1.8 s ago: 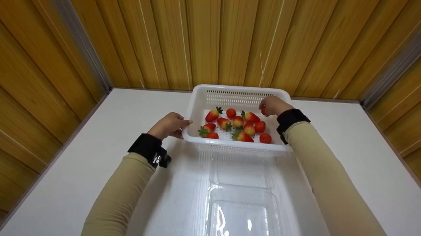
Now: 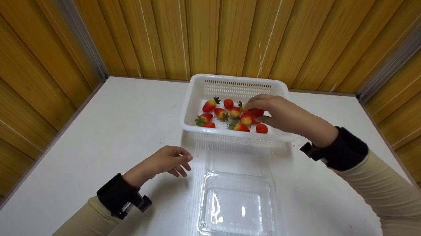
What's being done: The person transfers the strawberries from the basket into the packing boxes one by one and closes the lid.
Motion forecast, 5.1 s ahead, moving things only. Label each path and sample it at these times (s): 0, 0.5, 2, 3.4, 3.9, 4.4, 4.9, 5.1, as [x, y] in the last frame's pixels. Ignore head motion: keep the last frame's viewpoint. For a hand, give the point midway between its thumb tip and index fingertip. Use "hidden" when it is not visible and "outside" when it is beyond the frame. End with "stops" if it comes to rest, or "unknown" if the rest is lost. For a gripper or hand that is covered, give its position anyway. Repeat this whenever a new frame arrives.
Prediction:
red cherry with thin stem: [256, 112] [247, 143] hidden [240, 224] [240, 221] stops
left hand: [195, 161] [204, 181] [211, 190] [211, 190] [211, 190] [205, 181] [191, 143] [186, 122]
right hand: [255, 121] [247, 151] [243, 231] [237, 229] [239, 223] [247, 210] [261, 157] [268, 133]

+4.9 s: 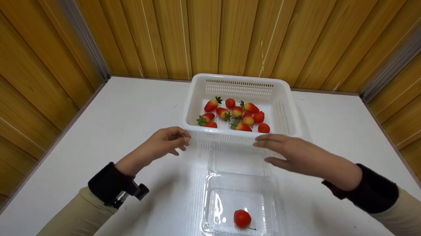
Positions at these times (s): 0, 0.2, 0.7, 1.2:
left hand: [193, 142] [188, 122] [180, 104] [183, 101]
right hand: [264, 157] [270, 133] [268, 101] [261, 83]

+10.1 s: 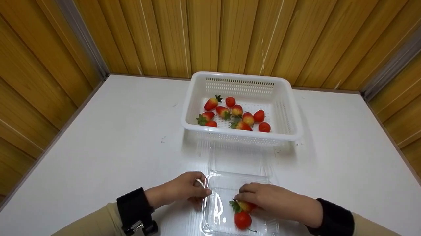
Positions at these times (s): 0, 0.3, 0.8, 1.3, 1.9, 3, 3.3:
left hand: [213, 193] [213, 193] [214, 193] [214, 189] [202, 167] [192, 106] [187, 96]
right hand: [247, 207] [246, 207] [246, 207] [248, 206] [254, 193] [259, 107] [261, 95]

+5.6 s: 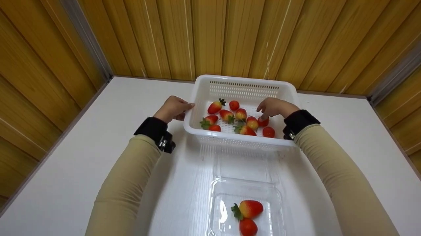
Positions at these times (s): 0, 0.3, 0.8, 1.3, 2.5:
red cherry with thin stem: [263, 121] [263, 122] [263, 122] [264, 122] [267, 96]
left hand: [196, 110] [196, 110] [195, 110] [195, 109] [188, 98]
right hand: [263, 118] [263, 122] [264, 124] [265, 124] [266, 100]

